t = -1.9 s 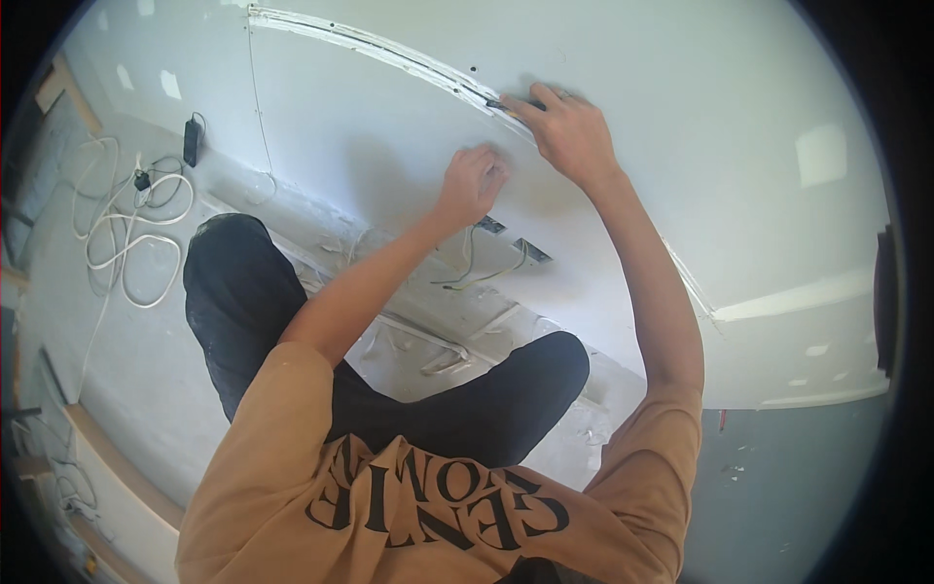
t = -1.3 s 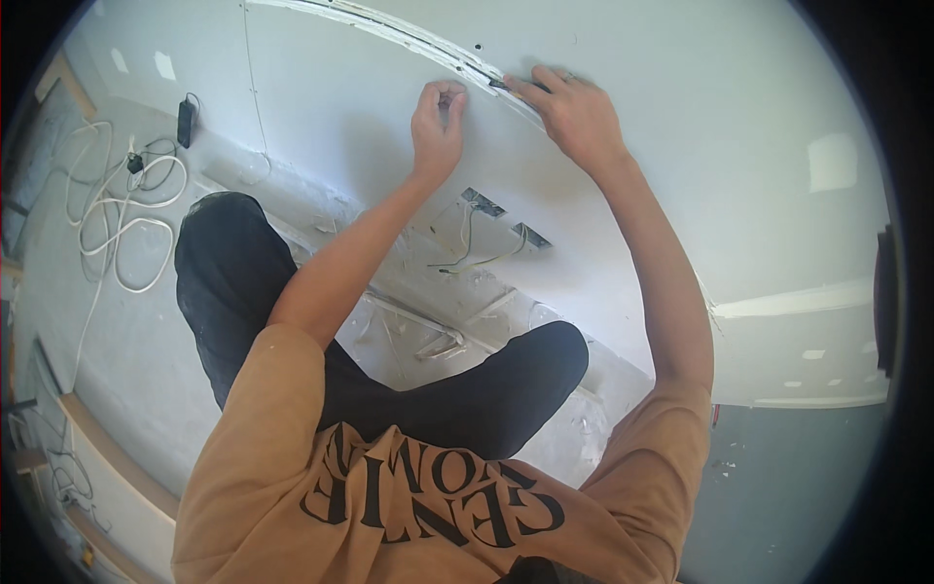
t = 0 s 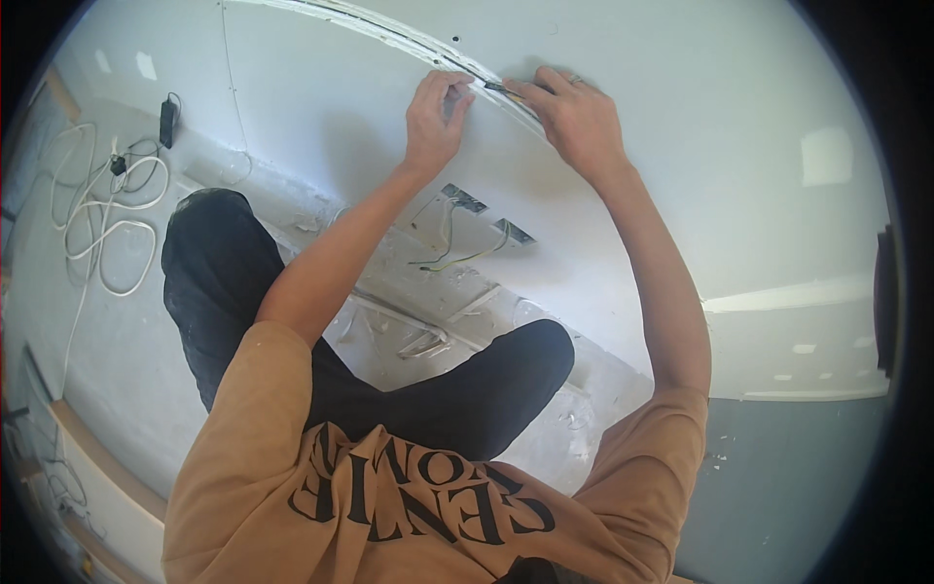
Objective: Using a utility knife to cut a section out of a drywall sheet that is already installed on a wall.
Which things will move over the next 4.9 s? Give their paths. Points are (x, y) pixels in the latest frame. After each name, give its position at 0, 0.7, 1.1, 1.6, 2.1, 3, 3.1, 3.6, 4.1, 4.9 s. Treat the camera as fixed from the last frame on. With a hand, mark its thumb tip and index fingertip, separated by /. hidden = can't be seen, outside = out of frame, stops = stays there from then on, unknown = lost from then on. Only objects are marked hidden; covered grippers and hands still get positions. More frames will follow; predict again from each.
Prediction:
yellow and black utility knife: (501, 89) (506, 96) (516, 105) (541, 121) (518, 109) (515, 107) (515, 108) (534, 118) (546, 127) (579, 162)
left hand: (470, 98)/(470, 81) (472, 97)/(472, 83) (484, 105)/(483, 95) (496, 176)/(503, 168) (477, 157)/(478, 151) (494, 120)/(487, 99) (495, 120)/(489, 99) (495, 121)/(489, 100) (515, 128)/(523, 112) (511, 166)/(520, 161)
right hand: (543, 104)/(514, 86) (554, 112)/(518, 92) (565, 123)/(529, 100) (586, 139)/(553, 114) (564, 127)/(531, 104) (564, 123)/(531, 104) (562, 122)/(529, 103) (579, 133)/(545, 112) (590, 148)/(558, 126) (616, 183)/(592, 161)

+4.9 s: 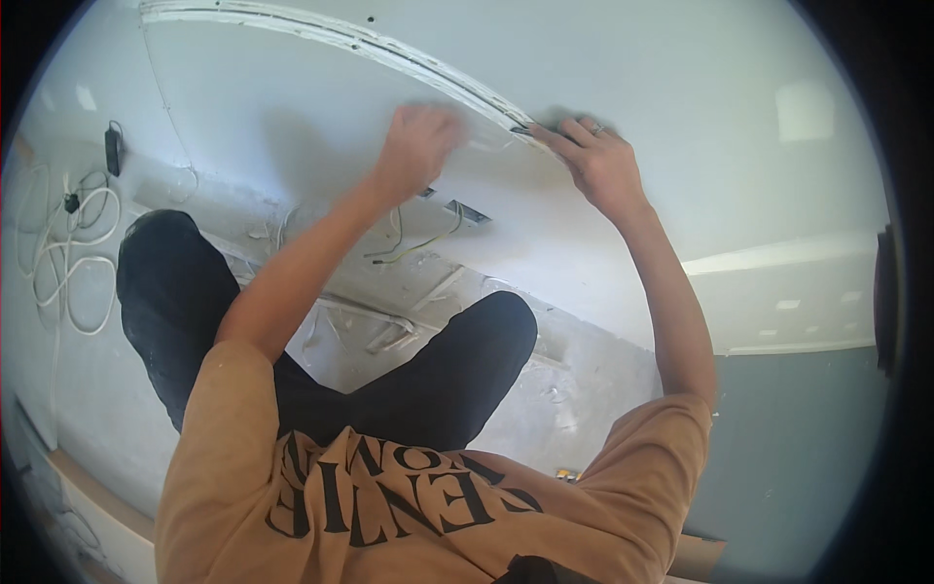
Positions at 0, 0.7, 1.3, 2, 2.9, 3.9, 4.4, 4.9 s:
yellow and black utility knife: (524, 131) (536, 140) (547, 141) (540, 144) (553, 230) (632, 267) stops
left hand: (451, 144)/(460, 139) (445, 208)/(449, 203) (490, 161)/(490, 142) (495, 158)/(501, 136) (518, 172)/(533, 152) (487, 129)/(507, 133) (483, 114)/(509, 108) outside
right hand: (568, 150)/(538, 129) (574, 154)/(548, 136) (583, 162)/(558, 142) (578, 160)/(550, 142) (546, 222)/(558, 216) (638, 270)/(642, 277) (636, 262)/(643, 267) (637, 263)/(645, 267)

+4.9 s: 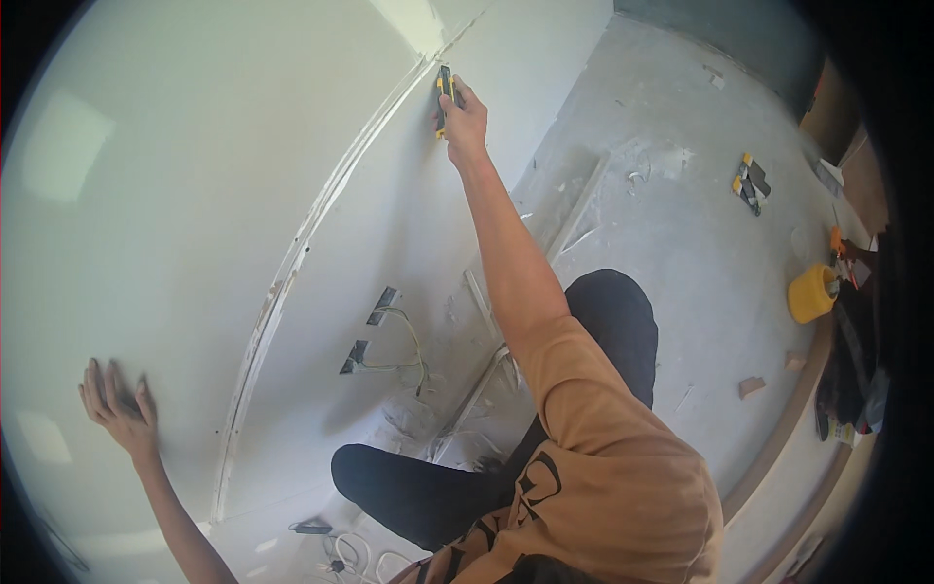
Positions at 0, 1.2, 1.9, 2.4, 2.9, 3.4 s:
yellow and black utility knife: (445, 98) (413, 141) (383, 188) (362, 229) (340, 265) (322, 303)
left hand: (128, 382)/(102, 366) (139, 379)/(103, 361) (140, 377)/(105, 359) stops
right hand: (442, 97)/(453, 78) (408, 144)/(419, 120) (380, 193)/(391, 164) (358, 239)/(366, 206) (339, 278)/(345, 241) (324, 317)/(328, 278)

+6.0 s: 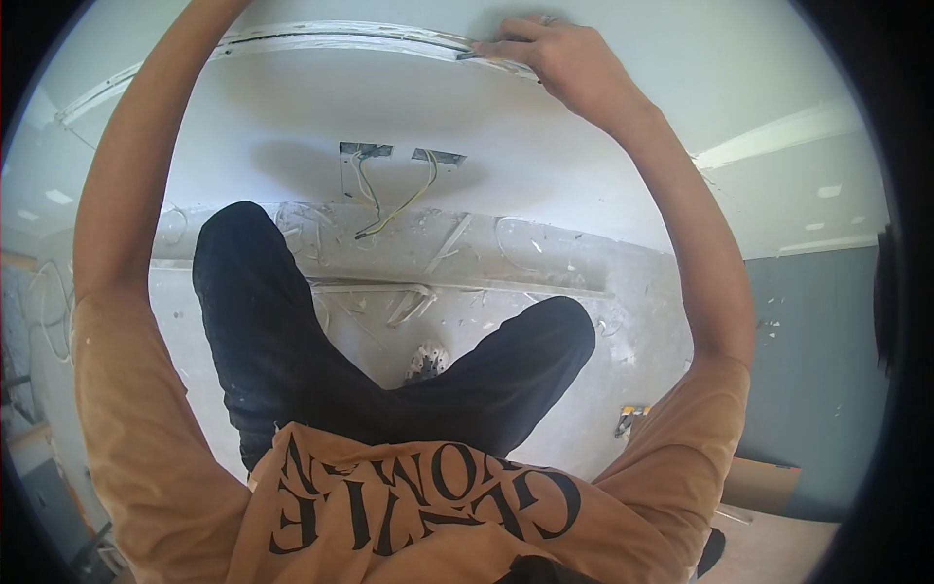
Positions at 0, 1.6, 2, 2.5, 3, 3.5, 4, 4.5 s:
yellow and black utility knife: (473, 55) (504, 52) (509, 57) (497, 63) (494, 62) (502, 61) (530, 74) (547, 84)
right hand: (539, 58)/(477, 45) (574, 74)/(521, 54) (563, 69)/(520, 54) (553, 71)/(510, 58) (558, 78)/(507, 58) (557, 76)/(515, 59) (595, 87)/(541, 70) (606, 105)/(562, 84)

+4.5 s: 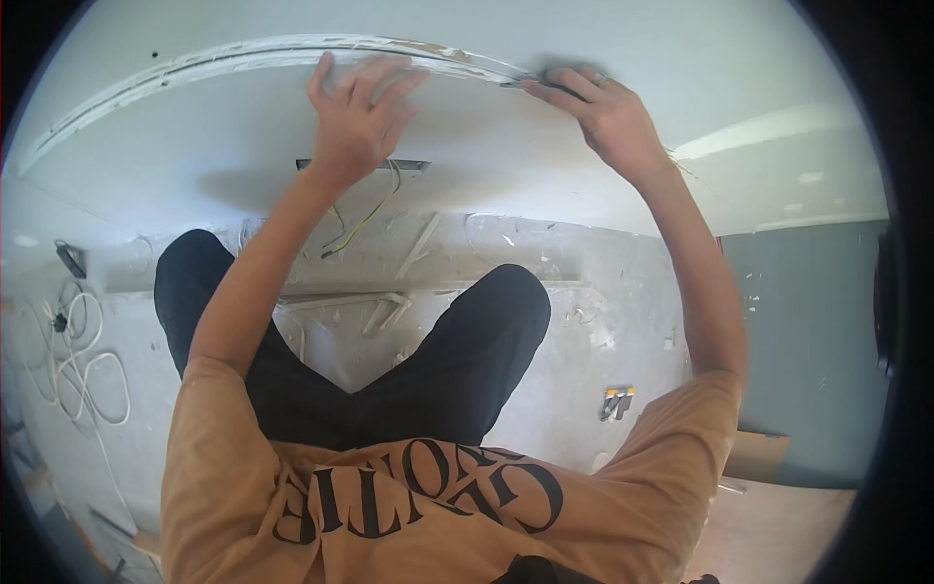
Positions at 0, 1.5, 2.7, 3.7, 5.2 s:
yellow and black utility knife: (515, 85) (448, 142) (472, 119) (442, 114) (503, 116)
left hand: (413, 105)/(424, 75) (428, 103)/(432, 104) (462, 109)/(445, 99) (411, 102)/(410, 89) (368, 166)/(364, 153)
right hand: (580, 103)/(532, 84) (443, 133)/(433, 111) (459, 122)/(467, 116) (435, 121)/(455, 103) (510, 130)/(523, 97)

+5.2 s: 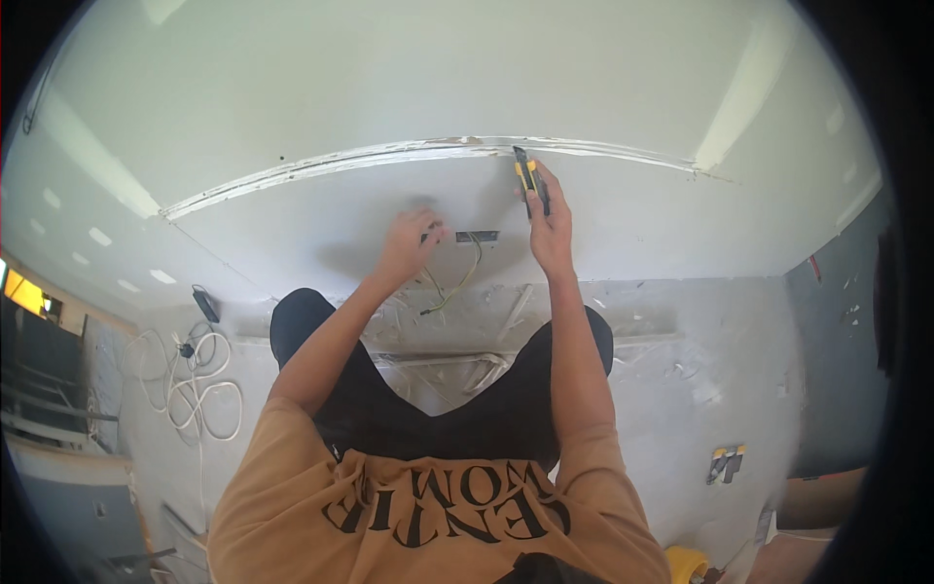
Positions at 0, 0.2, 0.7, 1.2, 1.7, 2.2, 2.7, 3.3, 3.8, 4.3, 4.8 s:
yellow and black utility knife: (528, 180) (478, 151) (431, 132) (438, 132) (464, 132) (514, 130) (448, 131) (445, 133) (481, 133) (490, 123) (450, 135)
left hand: (444, 237)/(442, 228) (412, 193)/(390, 168) (417, 161)/(342, 124) (415, 160)/(339, 124) (419, 163)/(343, 125) (445, 150)/(438, 141) (480, 212)/(480, 207) (419, 157)/(404, 142) (436, 158)/(431, 142) (445, 149)/(442, 146) (441, 162)/(435, 153)
right hand: (536, 189)/(539, 160) (510, 159)/(483, 131) (481, 124)/(433, 123) (495, 123)/(435, 124) (523, 127)/(474, 124) (553, 133)/(511, 121) (485, 123)/(449, 122) (483, 125)/(446, 124) (523, 129)/(481, 124) (521, 129)/(487, 116) (484, 127)/(451, 127)

